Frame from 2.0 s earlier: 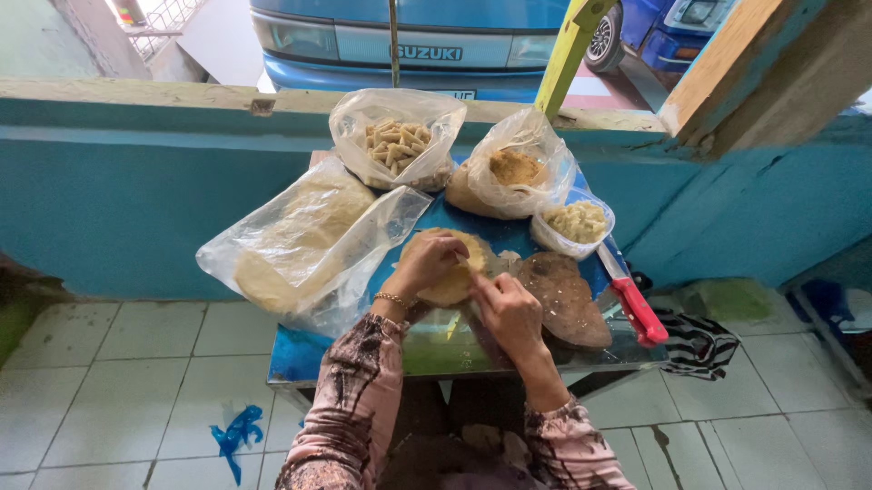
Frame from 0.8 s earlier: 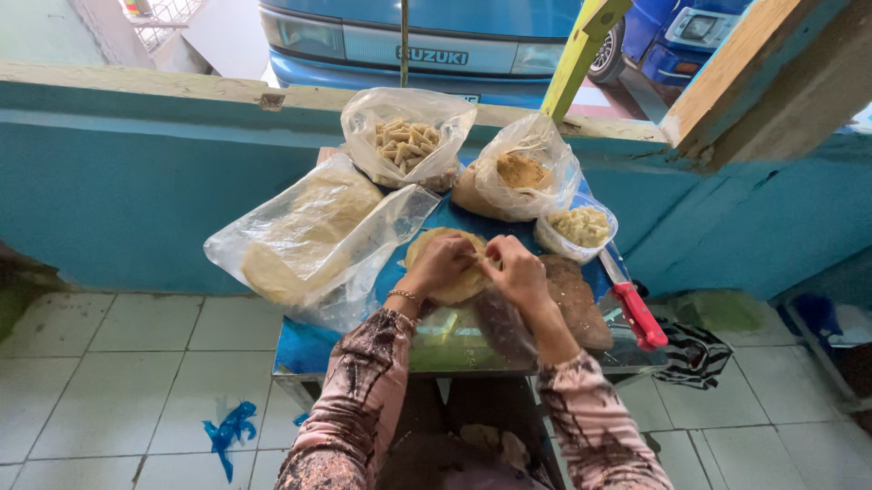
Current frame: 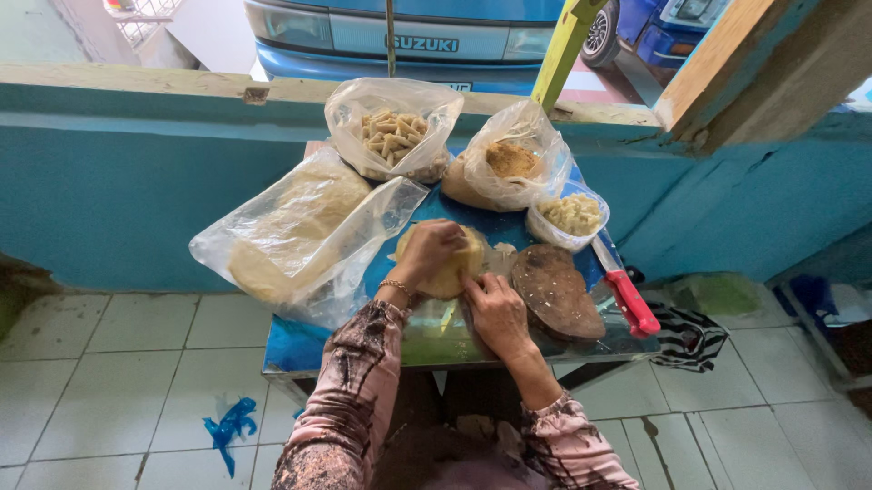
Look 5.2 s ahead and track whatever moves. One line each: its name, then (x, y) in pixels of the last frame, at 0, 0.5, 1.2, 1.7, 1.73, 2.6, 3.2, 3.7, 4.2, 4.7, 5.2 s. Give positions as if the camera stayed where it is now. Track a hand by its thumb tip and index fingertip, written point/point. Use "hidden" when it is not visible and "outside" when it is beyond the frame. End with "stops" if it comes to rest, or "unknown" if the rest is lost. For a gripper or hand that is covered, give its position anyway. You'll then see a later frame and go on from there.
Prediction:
thin round dough wrapper: (447, 264) (446, 264) (444, 261) (447, 263) (446, 265) (441, 256) (441, 259) (421, 249) (401, 224) (433, 247) (445, 242)
left hand: (465, 243)/(462, 238) (469, 248)/(454, 240) (453, 229)/(446, 226) (454, 240)/(454, 232) (453, 239)/(453, 232) (426, 225)/(425, 221) (438, 223)/(429, 226) (400, 207)/(394, 209) (388, 196)/(386, 197) (425, 212)/(435, 213) (428, 212)/(436, 217)
right hand: (468, 295)/(462, 273) (467, 295)/(462, 274) (458, 252)/(474, 240) (464, 231)/(466, 230) (463, 230)/(466, 230) (455, 230)/(464, 229) (453, 226)/(458, 225) (451, 229)/(459, 229) (449, 230)/(459, 225) (460, 232)/(442, 226) (482, 216)/(481, 216)

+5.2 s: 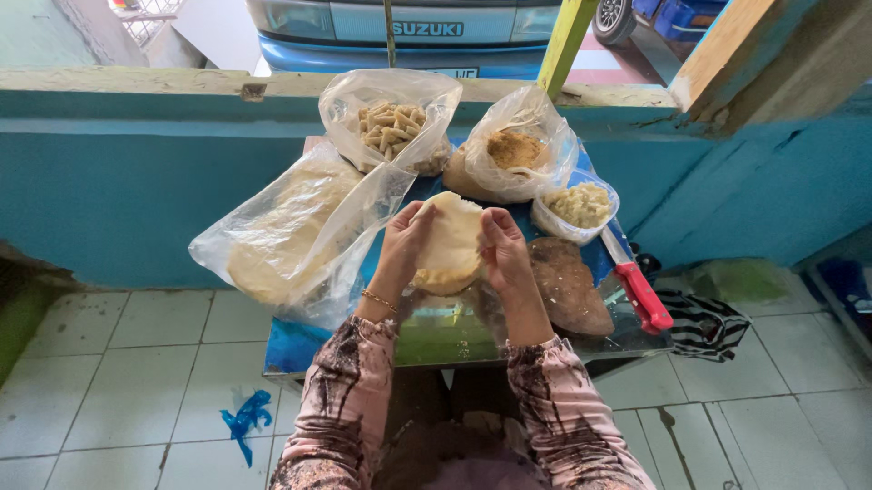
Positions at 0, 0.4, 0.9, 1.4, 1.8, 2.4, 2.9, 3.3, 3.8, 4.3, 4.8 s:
thin round dough wrapper: (448, 237) (457, 285) (509, 354) (560, 286) (562, 291) (558, 293) (561, 292) (561, 288) (549, 282) (560, 285) (560, 285)
left hand: (430, 206)/(439, 211) (465, 236)/(477, 243) (492, 331)/(498, 326) (523, 304)/(546, 300) (537, 330)/(546, 312) (542, 339)/(550, 318) (551, 338)/(551, 322) (554, 338)/(554, 320) (558, 335)/(561, 306) (437, 257)/(436, 248) (432, 225)/(419, 224)
right hand: (487, 209)/(485, 208) (477, 273)/(475, 229) (545, 323)/(543, 314) (593, 313)/(578, 299) (611, 315)/(594, 299) (568, 268)/(573, 263) (562, 252)/(564, 247) (559, 245)/(561, 241) (563, 261)/(557, 244) (506, 269)/(503, 256) (445, 259)/(448, 254)

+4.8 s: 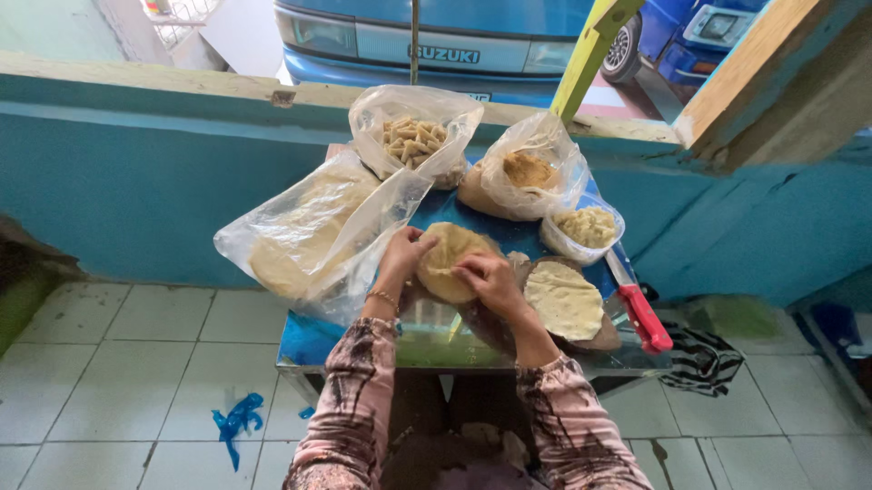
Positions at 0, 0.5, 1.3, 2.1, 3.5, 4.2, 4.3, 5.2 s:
thin round dough wrapper: (451, 256) (447, 247) (459, 251) (486, 246) (461, 265) (464, 299) (470, 291) (482, 317)
left hand: (442, 237)/(428, 236) (443, 255)/(427, 206) (444, 249)/(434, 213) (436, 246)/(424, 214) (441, 236)/(485, 261) (455, 289)/(456, 285) (467, 298)/(463, 292) (472, 321)/(470, 319)
right hand: (454, 270)/(456, 265) (454, 260)/(462, 252) (475, 227)/(479, 228) (513, 214)/(515, 224) (450, 269)/(454, 264) (486, 287)/(483, 278) (470, 295)/(478, 280) (510, 322)/(505, 318)

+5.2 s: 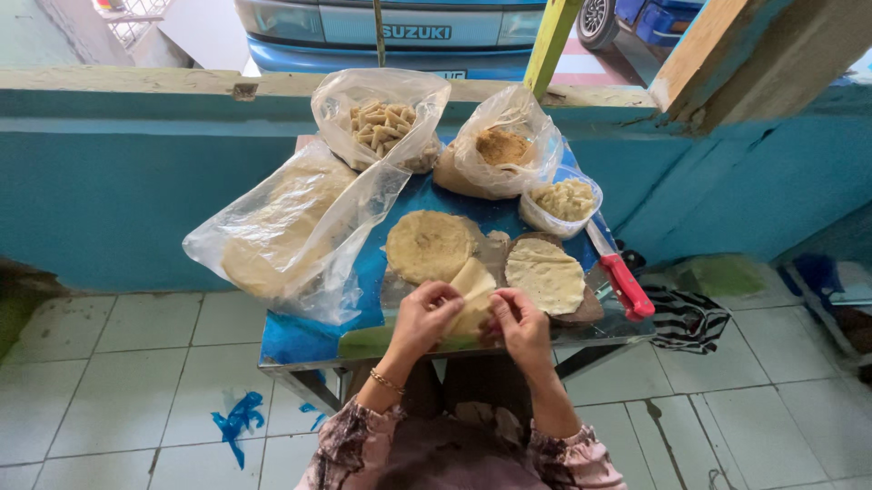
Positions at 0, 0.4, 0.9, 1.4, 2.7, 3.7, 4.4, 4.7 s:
thin round dough wrapper: (469, 298) (460, 304) (489, 328) (488, 339) (565, 319) (555, 273) (548, 277) (548, 277)
left hand: (459, 303)/(456, 301) (429, 292)/(432, 287) (471, 326)/(488, 324) (449, 316)/(458, 319) (387, 218)/(387, 229) (540, 248)/(538, 240) (508, 285)/(510, 284) (527, 249)/(530, 239)
right hand: (496, 301)/(492, 297) (476, 303)/(483, 282) (507, 302)/(499, 296) (518, 309)/(514, 310) (616, 307)/(615, 299) (601, 253)/(602, 248) (562, 318)/(553, 303) (558, 320)/(552, 305)

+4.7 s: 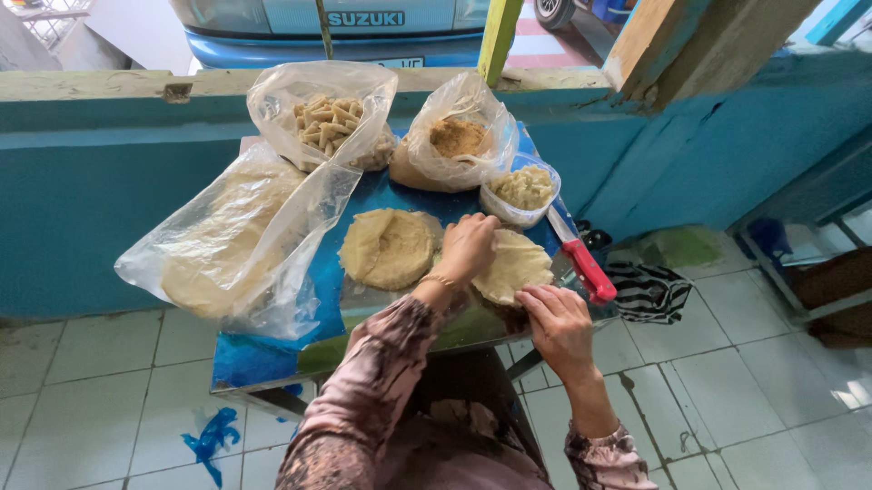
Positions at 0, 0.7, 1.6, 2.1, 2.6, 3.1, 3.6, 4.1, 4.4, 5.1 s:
thin round dough wrapper: (390, 248) (390, 248) (390, 248) (390, 248) (390, 248) (390, 248) (401, 241) (440, 234) (464, 288) (517, 289)
left hand: (493, 238)/(495, 228) (501, 235)/(509, 226) (520, 267)/(514, 244) (517, 237)/(518, 229) (506, 239)/(515, 220) (522, 315)/(528, 292) (390, 237)/(361, 223) (431, 230)/(429, 220) (450, 274)/(456, 271) (486, 275)/(489, 281)
right hand: (526, 308)/(520, 294) (518, 315)/(519, 298) (527, 317)/(533, 295) (532, 249)/(539, 230) (523, 252)/(526, 232) (526, 248)/(524, 233) (463, 244)/(460, 235) (469, 246)/(457, 229) (489, 263)/(482, 261) (542, 264)/(542, 260)

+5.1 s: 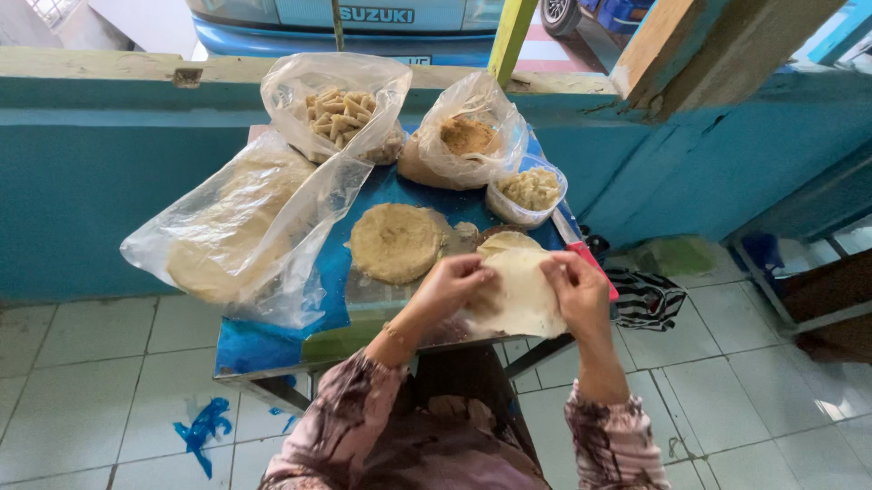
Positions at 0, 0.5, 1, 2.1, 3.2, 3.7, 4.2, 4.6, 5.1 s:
thin round dough wrapper: (519, 290) (515, 268) (533, 226) (516, 268) stops
left hand: (489, 274)/(492, 281) (481, 254)/(477, 240) (501, 235)/(502, 222) (487, 245)/(490, 239) (422, 264)/(419, 253) (370, 234)/(367, 227) (371, 236)/(360, 236) (389, 238)/(359, 232) (382, 223)/(385, 216)
right hand: (544, 266)/(545, 262) (534, 240)/(538, 238) (564, 226)/(567, 223) (543, 248)/(546, 244) (470, 245)/(471, 239) (423, 256)/(420, 247) (434, 229)/(435, 227) (395, 273)/(397, 248) (406, 255)/(408, 239)

